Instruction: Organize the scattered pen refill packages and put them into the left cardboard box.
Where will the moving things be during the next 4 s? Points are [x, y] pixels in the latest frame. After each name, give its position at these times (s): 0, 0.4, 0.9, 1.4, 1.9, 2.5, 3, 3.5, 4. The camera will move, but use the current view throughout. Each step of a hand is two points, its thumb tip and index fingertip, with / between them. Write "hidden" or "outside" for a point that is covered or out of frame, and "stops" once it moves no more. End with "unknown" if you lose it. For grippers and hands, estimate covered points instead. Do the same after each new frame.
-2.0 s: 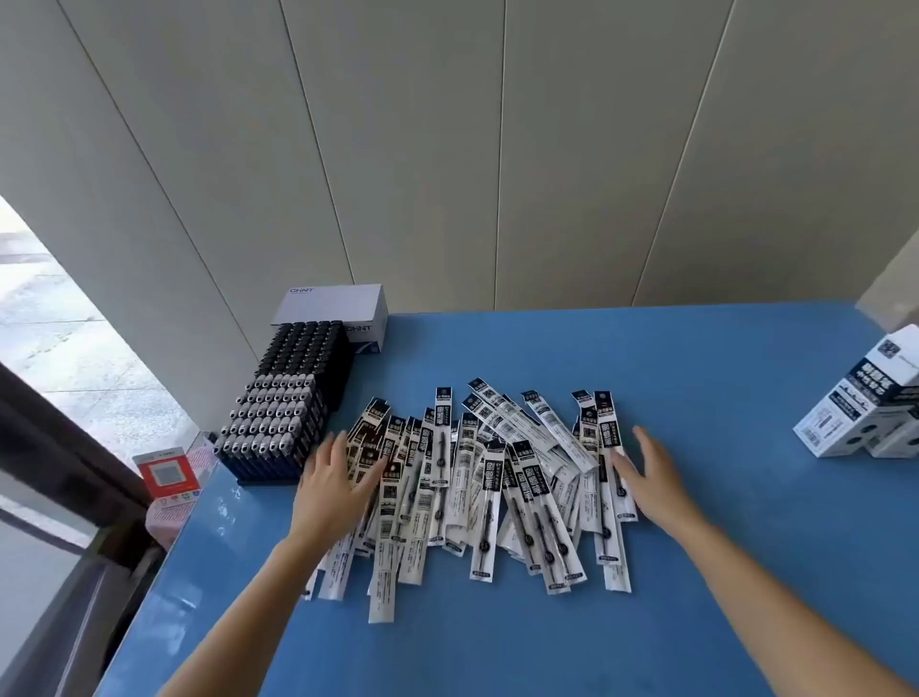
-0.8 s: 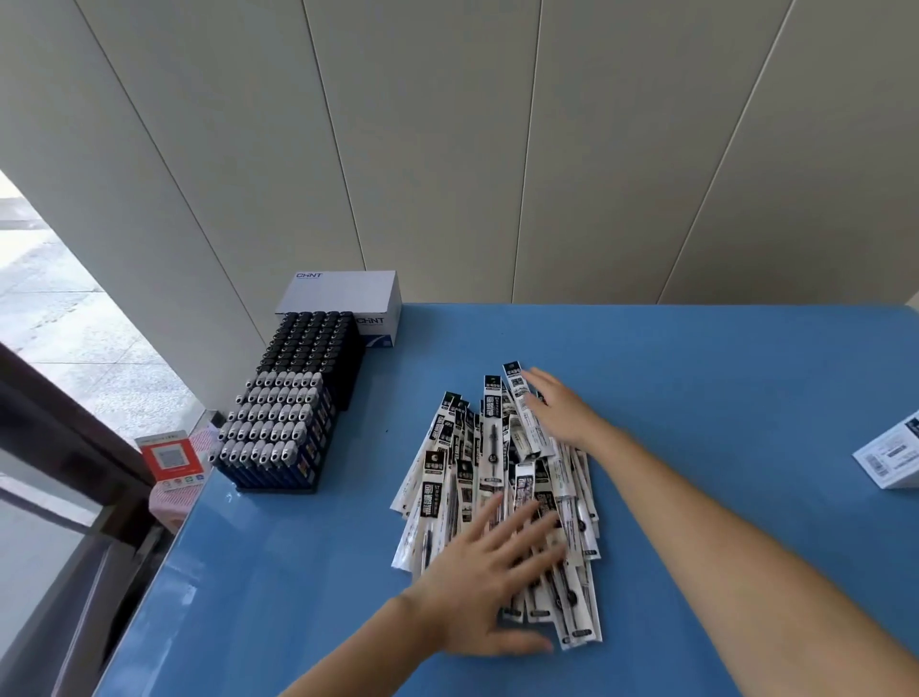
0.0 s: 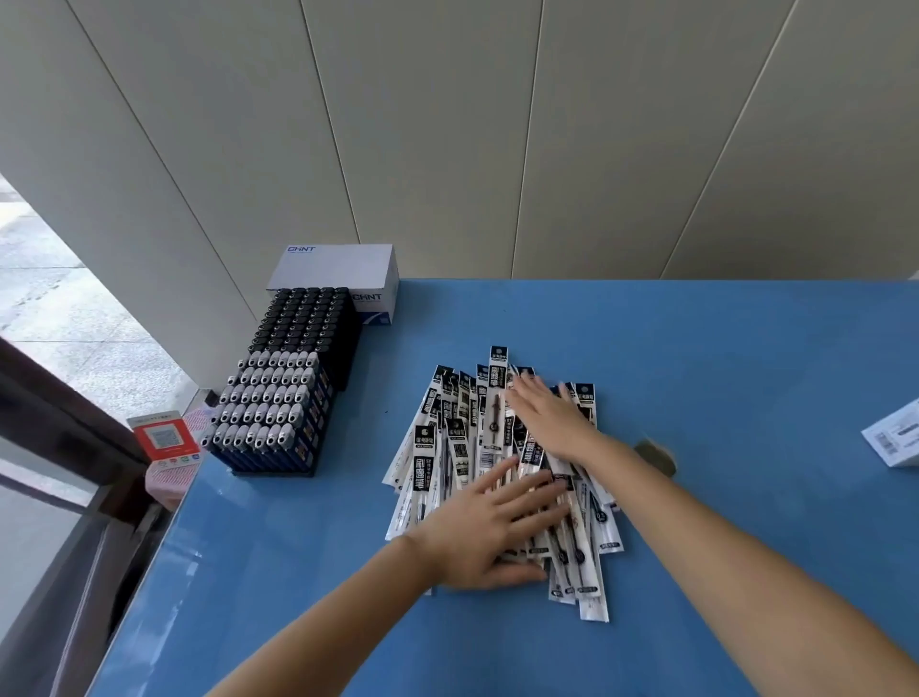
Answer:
pile of pen refill packages: [500, 471] [505, 475] [505, 473] [504, 480] [503, 491] [466, 489] stops
left hand: [543, 560]/[563, 496] [499, 403]/[498, 370] [500, 466]/[494, 416] [461, 449]/[424, 411] [464, 468]/[433, 428] [431, 475]/[405, 432] [410, 453]/[399, 433] stops
right hand: [503, 392]/[511, 372] [521, 479]/[551, 407] [518, 547]/[566, 471] [553, 435]/[569, 401] [549, 470]/[566, 429] [500, 467]/[513, 433] [485, 405]/[514, 412] [507, 380]/[522, 382] [512, 411]/[526, 420]

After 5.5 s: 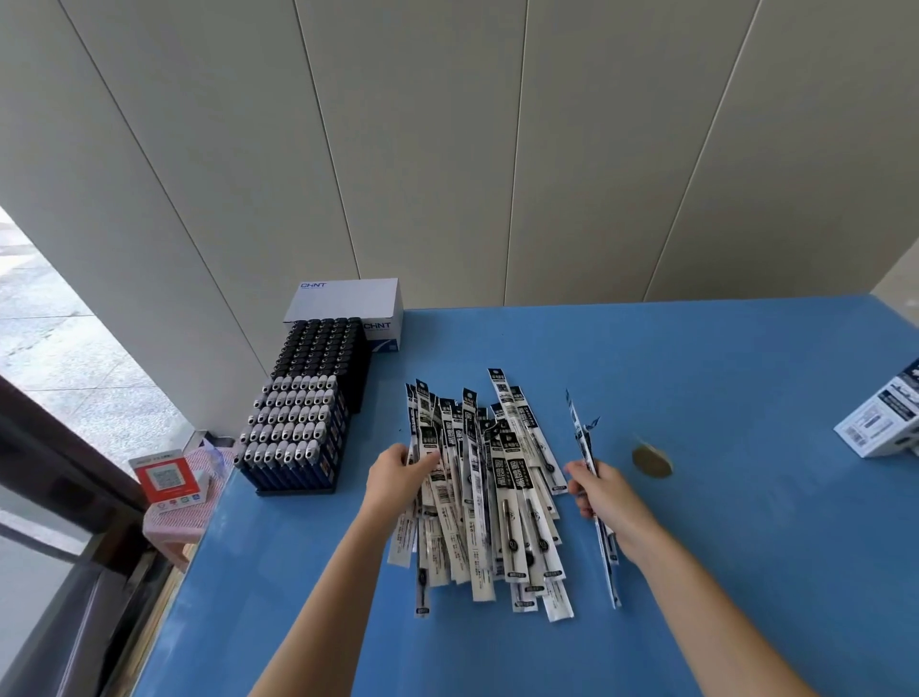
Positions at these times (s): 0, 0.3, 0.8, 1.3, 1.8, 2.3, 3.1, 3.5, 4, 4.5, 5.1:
small bunch of pen refill packages: [595, 496] [599, 503] [607, 512] [678, 532] outside outside outside outside outside outside hidden
small bunch of pen refill packages: [419, 467] [424, 461] [409, 441] [469, 476] [822, 543] outside outside outside outside outside outside
open white and black cardboard refill box: [883, 415] [883, 415] [883, 415] [883, 415] [883, 415] [883, 415] [883, 415] [883, 415] [883, 415] outside outside
left hand: [438, 450]/[408, 467] [422, 447]/[404, 467] [406, 428]/[411, 446] [481, 450]/[494, 437] [834, 523]/[856, 558] outside outside outside outside outside outside
right hand: [568, 464]/[565, 476] [575, 463]/[561, 475] [589, 469]/[573, 479] [659, 487]/[648, 494] outside outside outside outside outside outside outside

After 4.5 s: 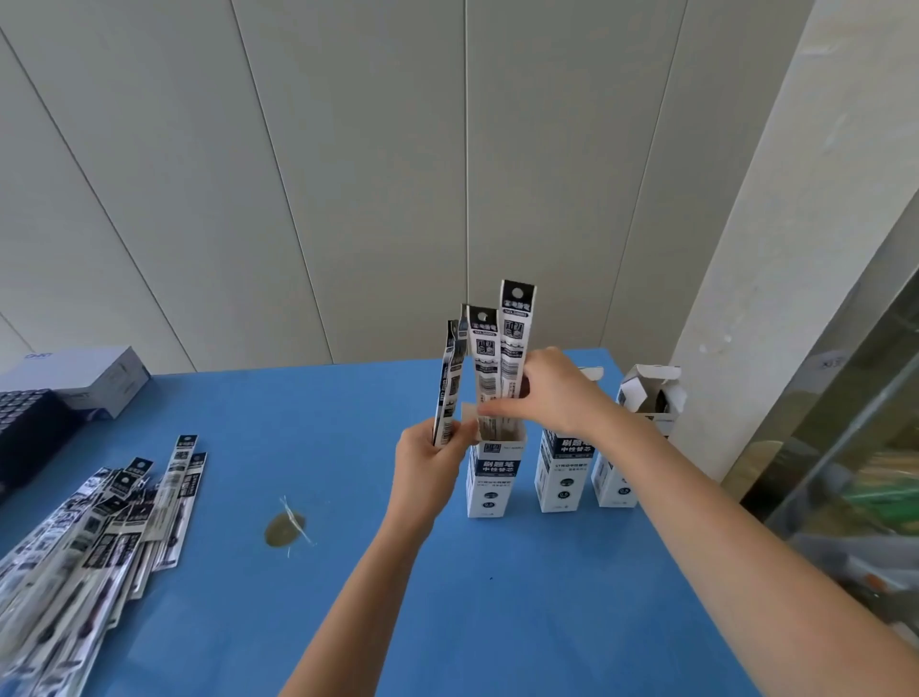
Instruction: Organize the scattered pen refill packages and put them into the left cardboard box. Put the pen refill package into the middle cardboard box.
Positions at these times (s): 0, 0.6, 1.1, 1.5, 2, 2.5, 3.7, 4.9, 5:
small bunch of pen refill packages: [447, 402] [423, 423] [419, 385] [435, 364] [435, 391] [458, 427] hidden hidden hidden
open white and black cardboard refill box: [492, 466] [476, 493] [469, 501] [469, 499] [473, 498] [464, 494] [464, 484] [409, 516] [409, 516]
left hand: [472, 416]/[461, 453] [455, 438]/[458, 467] [455, 399]/[454, 442] [477, 385]/[485, 399] [473, 417]/[484, 410] [479, 444]/[477, 419] [474, 527]/[458, 481] outside outside
right hand: [473, 407]/[496, 403] [487, 476]/[480, 439] [474, 486]/[463, 443] [484, 487]/[477, 414] [486, 485]/[492, 396] [481, 485]/[485, 397] [469, 535]/[478, 489] [67, 666]/[92, 640] [57, 637]/[95, 608]

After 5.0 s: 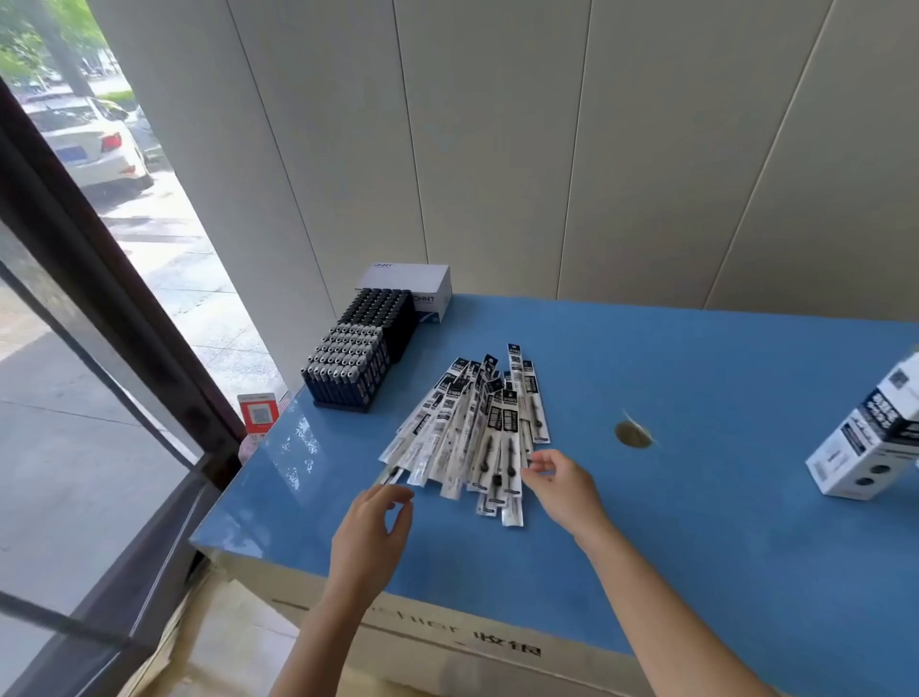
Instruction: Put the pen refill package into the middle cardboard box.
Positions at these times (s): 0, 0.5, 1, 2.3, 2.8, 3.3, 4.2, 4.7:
small bunch of pen refill packages: hidden hidden [521, 425] [504, 439] [505, 441] [496, 456] outside outside
small bunch of pen refill packages: hidden hidden hidden [410, 428] [397, 418] [382, 426] [661, 542] [833, 477]
left hand: [408, 497]/[416, 488] [399, 425]/[406, 417] [403, 415]/[393, 401] [428, 418]/[409, 421] [413, 406]/[410, 416] [390, 412]/[398, 422] [695, 526]/[679, 542] [884, 477]/[854, 485]
right hand: [523, 464]/[529, 453] [480, 422]/[520, 408] [519, 412]/[529, 420] [493, 412]/[487, 438] [485, 424]/[487, 435] [476, 439]/[471, 449] [861, 582]/[854, 612] outside

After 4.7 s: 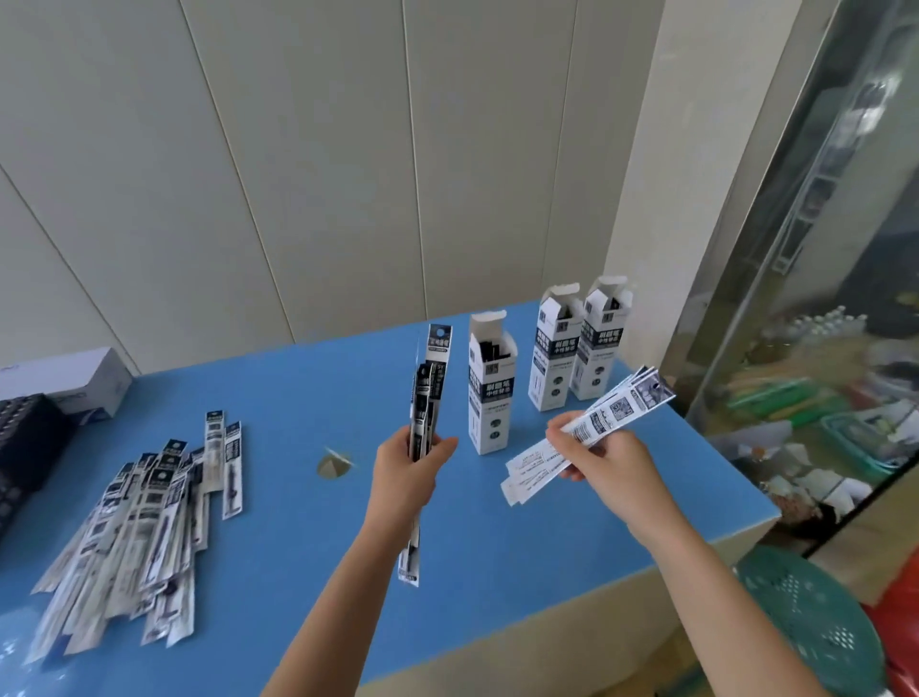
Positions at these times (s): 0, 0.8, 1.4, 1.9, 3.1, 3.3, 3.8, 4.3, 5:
small bunch of pen refill packages: [586, 435] [546, 277] [518, 282] [514, 286] [522, 287] [522, 285] [516, 314] [506, 328] [500, 344]
small bunch of pen refill packages: [422, 453] [460, 355] [462, 353] [465, 355] [470, 353] [474, 352] [479, 350] [474, 351] [472, 355]
left hand: [453, 439]/[435, 454] [478, 349]/[465, 359] [477, 349]/[469, 359] [480, 349]/[471, 361] [484, 348]/[476, 362] [490, 348]/[481, 361] [494, 347]/[487, 359] [488, 346]/[482, 360] [486, 351]/[481, 363]
right hand: [551, 432]/[548, 434] [517, 289]/[514, 279] [501, 294]/[492, 303] [496, 295]/[499, 304] [516, 305]/[541, 295] [515, 300]/[541, 293] [501, 332]/[508, 323] [492, 329]/[486, 316] [489, 335]/[482, 334]

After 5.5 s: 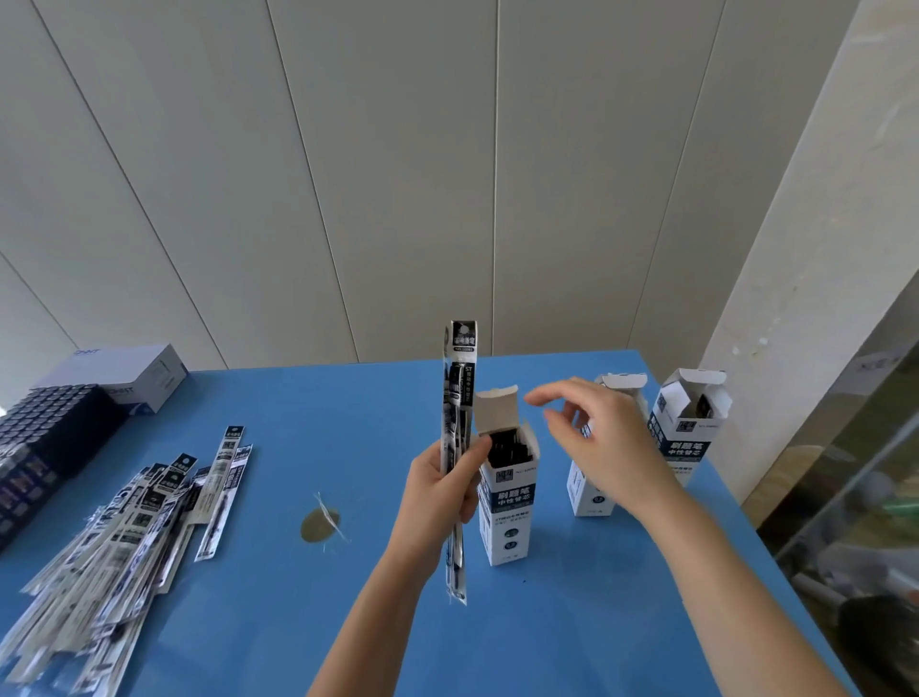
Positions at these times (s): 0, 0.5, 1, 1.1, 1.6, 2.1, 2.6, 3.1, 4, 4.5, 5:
small bunch of pen refill packages: [457, 457] [436, 440] [457, 431] [457, 430] [462, 432] [456, 413] [433, 362] [447, 385] [489, 404] [505, 422] [506, 440]
left hand: [489, 438]/[471, 468] [427, 408]/[460, 419] [479, 423]/[500, 440] [487, 430]/[504, 448] [500, 441]/[501, 461] [497, 461]/[517, 466] [492, 420]/[492, 408] [495, 427]/[484, 422] [510, 447]/[510, 448] [515, 436]/[517, 429] [510, 430]/[510, 422]
right hand: [546, 407]/[522, 400] [533, 509]/[511, 513] [494, 536]/[499, 563] [491, 532]/[497, 561] [482, 520]/[489, 549] [507, 512]/[494, 528] [511, 505]/[525, 431] [491, 501]/[495, 447] [488, 505]/[491, 457] stops

